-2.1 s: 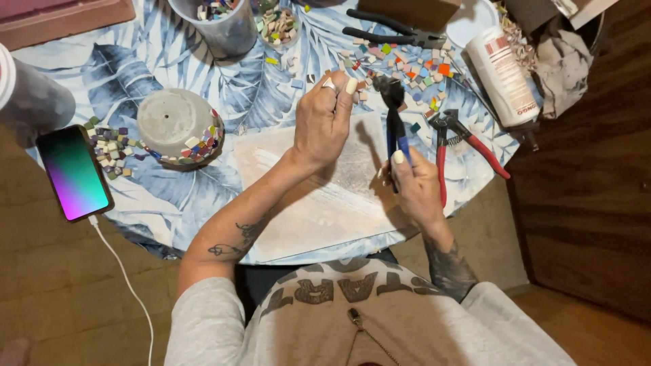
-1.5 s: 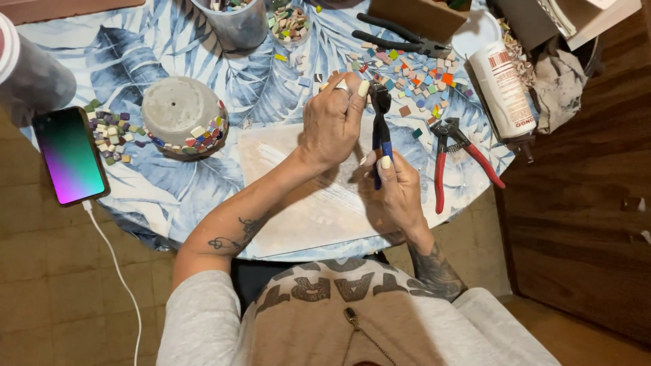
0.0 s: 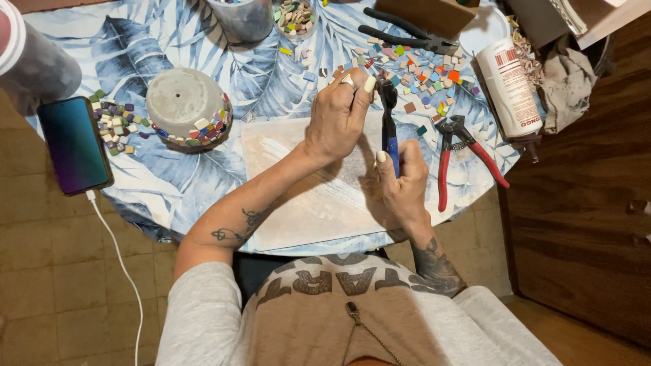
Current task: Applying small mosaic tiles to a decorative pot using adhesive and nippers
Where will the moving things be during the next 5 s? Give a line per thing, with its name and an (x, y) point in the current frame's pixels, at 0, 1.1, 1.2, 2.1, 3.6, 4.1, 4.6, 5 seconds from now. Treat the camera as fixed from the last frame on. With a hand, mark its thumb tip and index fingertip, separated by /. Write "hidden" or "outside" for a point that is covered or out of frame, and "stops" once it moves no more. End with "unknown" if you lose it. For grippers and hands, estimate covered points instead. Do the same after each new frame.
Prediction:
blue-handled tile nippers: (389, 127) (399, 106) (434, 106) (488, 201) stops
white glue bottle: (510, 89) (510, 89) (510, 89) (519, 94) (529, 178) (534, 165) (526, 109) (579, 142)
small mosaic tile piece: (376, 83) hidden hidden (348, 169) (376, 183) (380, 189) (379, 207) (386, 211)
left hand: (366, 82)/(368, 100) (353, 76)/(352, 90) (354, 76)/(353, 90) (344, 174)/(339, 170) (378, 190)/(346, 203) (382, 196)/(353, 202) (374, 214)/(379, 204) (384, 215)/(380, 206)
right hand: (383, 151)/(386, 158) (388, 137)/(389, 133) (422, 135)/(429, 125) (482, 128)/(507, 120) (475, 185)/(563, 171) (475, 201)/(575, 151) (502, 116)/(556, 84) (577, 133)/(600, 115)

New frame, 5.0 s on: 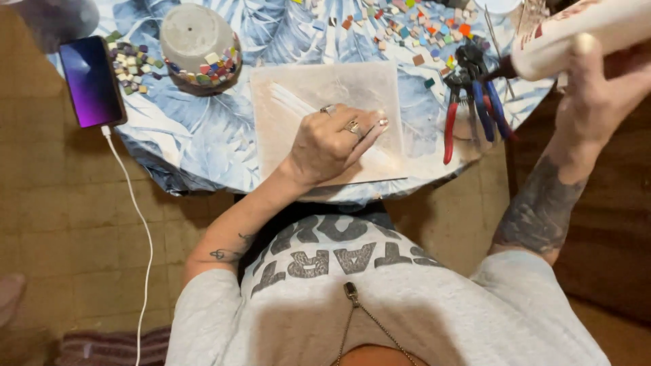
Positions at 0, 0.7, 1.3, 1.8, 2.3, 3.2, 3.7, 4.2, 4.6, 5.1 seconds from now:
white glue bottle: (580, 35) (542, 84) (544, 87) (545, 88) (567, 70) (520, 33) stops
small mosaic tile piece: (384, 121) (402, 127) (402, 130) (402, 130) (405, 131) (316, 72) (303, 76) (302, 79) (294, 74) (281, 68)
left hand: (382, 125)/(378, 116) (398, 131)/(387, 124) (399, 131)/(384, 130) (382, 120)/(386, 126) (402, 135)/(393, 128) (309, 79)/(327, 71) (299, 83)/(313, 92) (297, 87)/(312, 94) (293, 84)/(306, 91) (277, 73)/(296, 80)
right hand: (579, 32)/(603, 11) (514, 121)/(600, 100) (516, 123)/(603, 113) (517, 123)/(606, 108) (537, 78)/(636, 41) (330, 76)/(325, 69) (307, 81)/(309, 78) (300, 77)/(303, 78) (297, 75)/(294, 73) (283, 67)/(281, 65)

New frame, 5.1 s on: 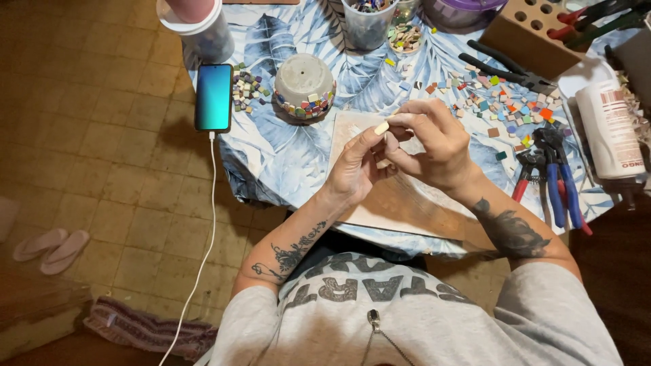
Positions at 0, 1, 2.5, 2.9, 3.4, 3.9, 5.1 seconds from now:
small mosaic tile piece: (388, 123) (385, 125) (319, 93) (319, 93) (322, 97) stops
left hand: (382, 126)/(395, 134) (380, 128)/(394, 134) (315, 156)/(311, 141) stops
right hand: (390, 123)/(391, 122) (387, 124)/(391, 123) (319, 93)/(321, 87) (319, 94)/(322, 86) (330, 104)/(331, 93) (332, 101)/(326, 94) (329, 108)/(327, 97)

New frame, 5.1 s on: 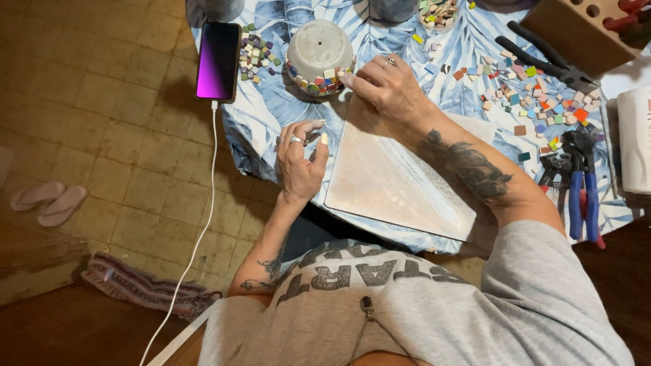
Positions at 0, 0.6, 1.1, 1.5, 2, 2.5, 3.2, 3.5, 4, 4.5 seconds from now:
small mosaic tile piece: (340, 75) (340, 74) (354, 67) (353, 72) (352, 74) (350, 75) (349, 77) (348, 77) hidden hidden
left hand: (321, 139)/(321, 125) (321, 139)/(321, 126) (325, 130)/(320, 110) (321, 130)/(316, 110) (321, 131)/(315, 111) (321, 132)/(316, 111) (320, 132)/(315, 111) (320, 132)/(315, 112) (326, 126)/(322, 108) (340, 128)/(335, 111)
right hand: (345, 87)/(344, 76) (347, 84)/(345, 75) (363, 53)/(361, 56) (364, 76)/(365, 68) (347, 99)/(356, 78) (347, 98)/(353, 78) (346, 101)/(354, 82) (349, 99)/(357, 86) (459, 73)/(473, 79) unknown

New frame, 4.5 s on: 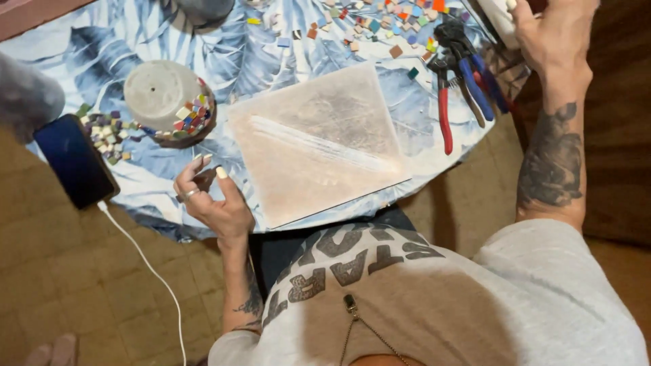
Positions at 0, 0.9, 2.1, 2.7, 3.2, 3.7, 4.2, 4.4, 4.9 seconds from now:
thin metal pick: (482, 20) hidden (243, 76) (233, 56) (249, 83) stops
left hand: (216, 171)/(200, 159) (212, 177)/(196, 164) (198, 133)/(134, 122) (177, 139)/(143, 128) (205, 136)/(183, 132) (198, 136)/(192, 125) (197, 137)/(190, 122) stops

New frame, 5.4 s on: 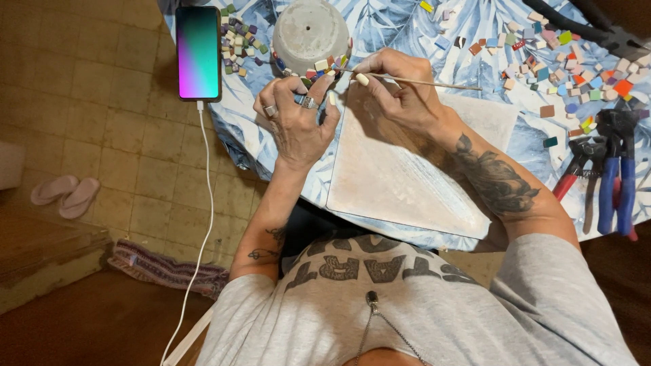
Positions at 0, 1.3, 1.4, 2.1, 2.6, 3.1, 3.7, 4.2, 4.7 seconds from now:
left hand: (326, 99)/(330, 78) (321, 99)/(329, 75) (321, 99)/(329, 75) (321, 98)/(329, 75) (320, 99)/(328, 74) (319, 99)/(329, 74) (317, 100)/(320, 80) (318, 97)/(318, 81) (317, 95)/(316, 84)

